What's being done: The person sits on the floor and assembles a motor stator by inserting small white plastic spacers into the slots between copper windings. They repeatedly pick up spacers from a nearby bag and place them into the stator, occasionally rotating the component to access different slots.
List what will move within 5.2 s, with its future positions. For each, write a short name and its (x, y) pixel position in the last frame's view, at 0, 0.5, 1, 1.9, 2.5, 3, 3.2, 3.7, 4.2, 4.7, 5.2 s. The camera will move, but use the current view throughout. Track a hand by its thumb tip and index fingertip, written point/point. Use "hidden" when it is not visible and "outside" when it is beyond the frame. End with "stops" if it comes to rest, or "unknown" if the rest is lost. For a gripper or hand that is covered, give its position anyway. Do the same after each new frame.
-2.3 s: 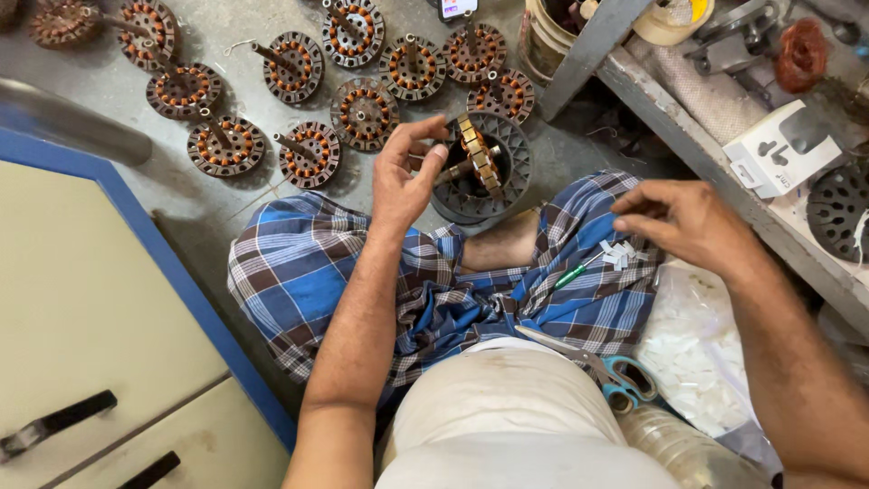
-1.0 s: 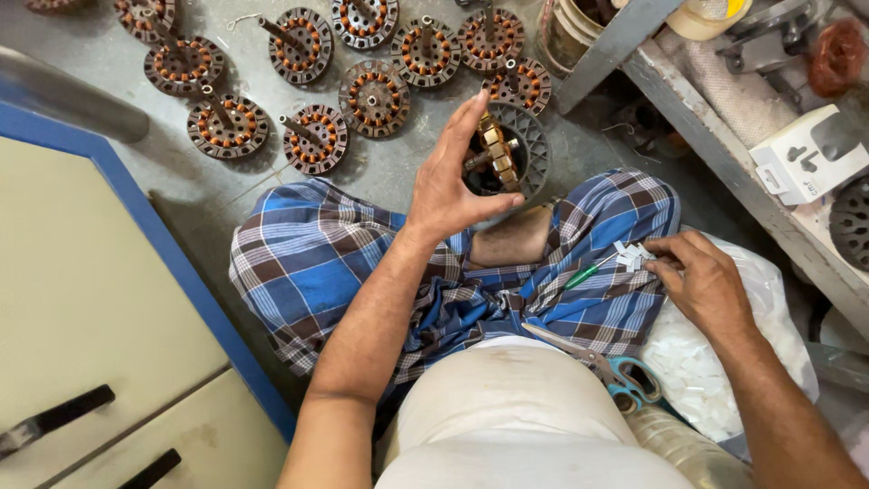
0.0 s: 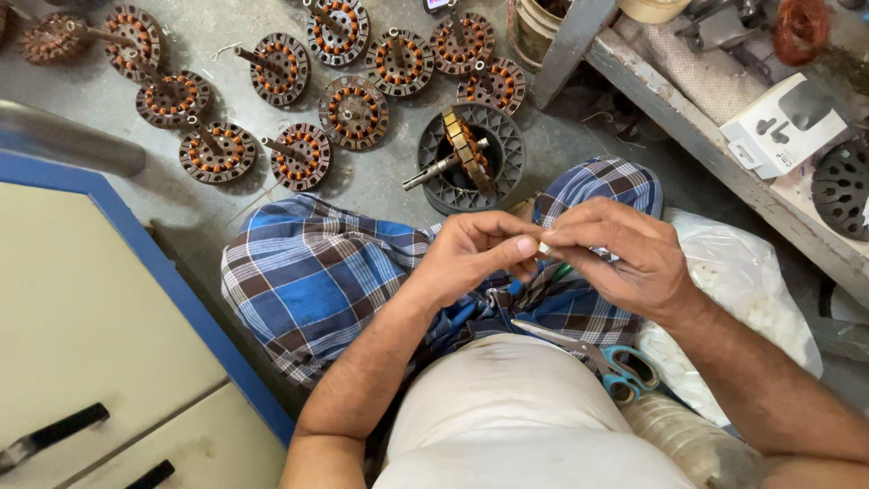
small white plastic spacer: (545, 247) (550, 248) hidden hidden (484, 145) (488, 148) (489, 149) (489, 155) (487, 153) (483, 155) hidden
left hand: (527, 243)/(541, 238) (534, 251)/(535, 247) (552, 268)/(549, 261) (465, 171)/(454, 106) (461, 167)/(453, 113) (461, 163)/(455, 117) (463, 167)/(456, 114) (471, 173)/(460, 111) (472, 174)/(460, 113) (468, 170)/(459, 115) (464, 167)/(456, 118)
right hand: (556, 251)/(554, 233) (572, 253)/(569, 231) (573, 263)/(574, 248) (487, 159)/(487, 151) (487, 150)/(490, 155) (482, 147)/(487, 152) (494, 158)/(492, 142) (497, 163)/(495, 148) (496, 162)/(497, 154) (492, 169)/(492, 156) (494, 169)/(488, 155)

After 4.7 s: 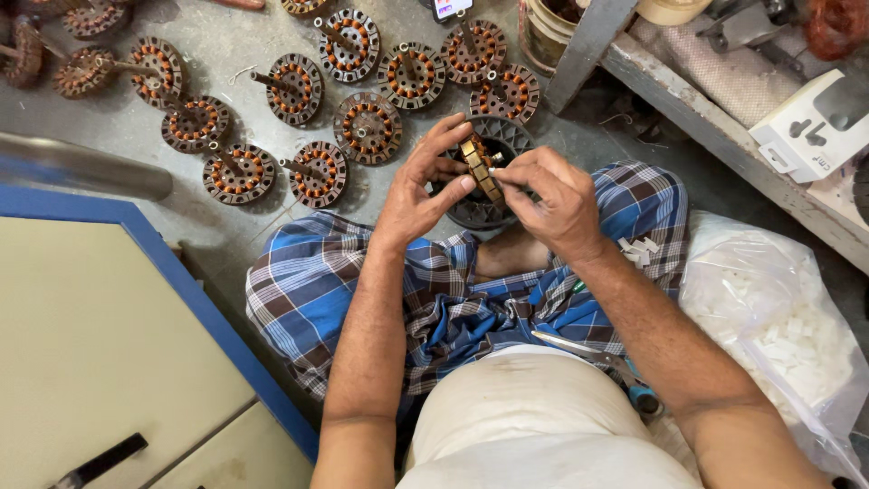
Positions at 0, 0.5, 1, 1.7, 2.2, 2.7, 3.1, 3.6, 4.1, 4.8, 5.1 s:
copper-wound motor stator with shaft: (479, 168) (477, 170) (479, 176) (464, 172) (463, 173) (461, 173) (465, 173) (459, 169) (459, 164) (457, 168) (445, 167)
small white plastic spacer: (492, 170) hidden hidden hidden hidden hidden hidden (463, 179) (461, 174) (472, 160) (458, 161)
left hand: (476, 184)/(466, 130) (472, 181)/(463, 132) (472, 186)/(463, 136) (467, 196)/(453, 171) (464, 196)/(454, 182) (464, 195)/(455, 183) (462, 190)/(457, 182) (456, 186)/(453, 176) (453, 186)/(449, 172) (431, 173)/(427, 148) (466, 208)/(416, 118)
right hand: (501, 183)/(500, 172) (502, 183)/(497, 170) (497, 181)/(491, 168) (489, 184)/(482, 173) (488, 176)/(479, 166) (486, 177)/(476, 168) (490, 180)/(481, 169) (486, 174)/(476, 166) (482, 170)/(476, 155) (538, 227)/(534, 209) (574, 297)/(568, 278)

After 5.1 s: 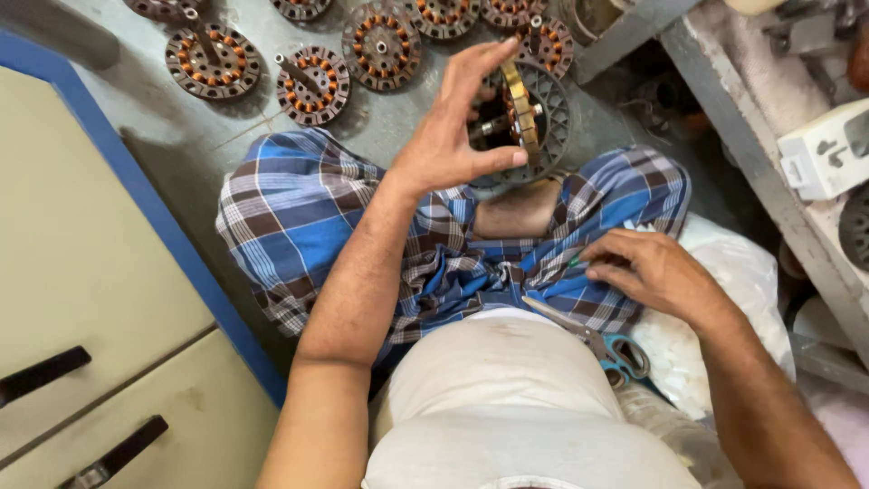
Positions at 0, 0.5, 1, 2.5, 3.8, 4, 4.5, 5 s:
copper-wound motor stator with shaft: (520, 111) (532, 114) (523, 112) (532, 123) (533, 120) (533, 120) (533, 120) (540, 126)
left hand: (526, 161)/(506, 47) (543, 155)/(510, 89) (546, 160)/(505, 49) (550, 179)/(530, 76) (552, 211)/(556, 196) (547, 213)/(549, 201) (550, 212)/(546, 203) (539, 153)/(550, 77)
right hand: (590, 273)/(586, 255) (597, 273)/(595, 258) (589, 274)/(581, 256) (659, 249)/(656, 223) (572, 210)/(573, 197) (566, 216)/(567, 200) (569, 210)/(565, 195) (568, 146)/(574, 129)

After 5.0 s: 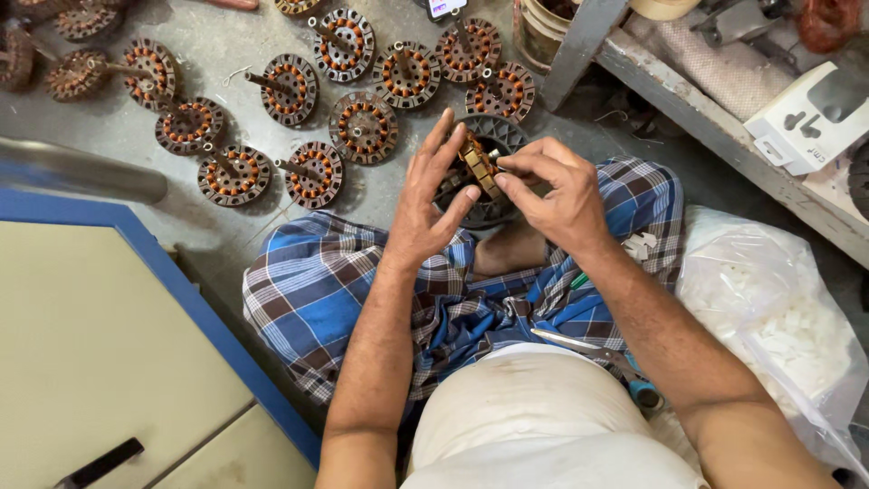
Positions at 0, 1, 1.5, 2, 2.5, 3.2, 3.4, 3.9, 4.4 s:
small white plastic spacer: hidden (504, 164) (497, 170) (494, 170) (491, 173) (492, 164) (492, 161) (488, 167) (484, 173)
left hand: (477, 190)/(459, 126) (475, 189)/(463, 136) (475, 186)/(464, 136) (475, 186)/(462, 138) (468, 183)/(463, 140) (467, 183)/(459, 144) (468, 184)/(460, 146) (470, 187)/(462, 147) (470, 196)/(455, 142)

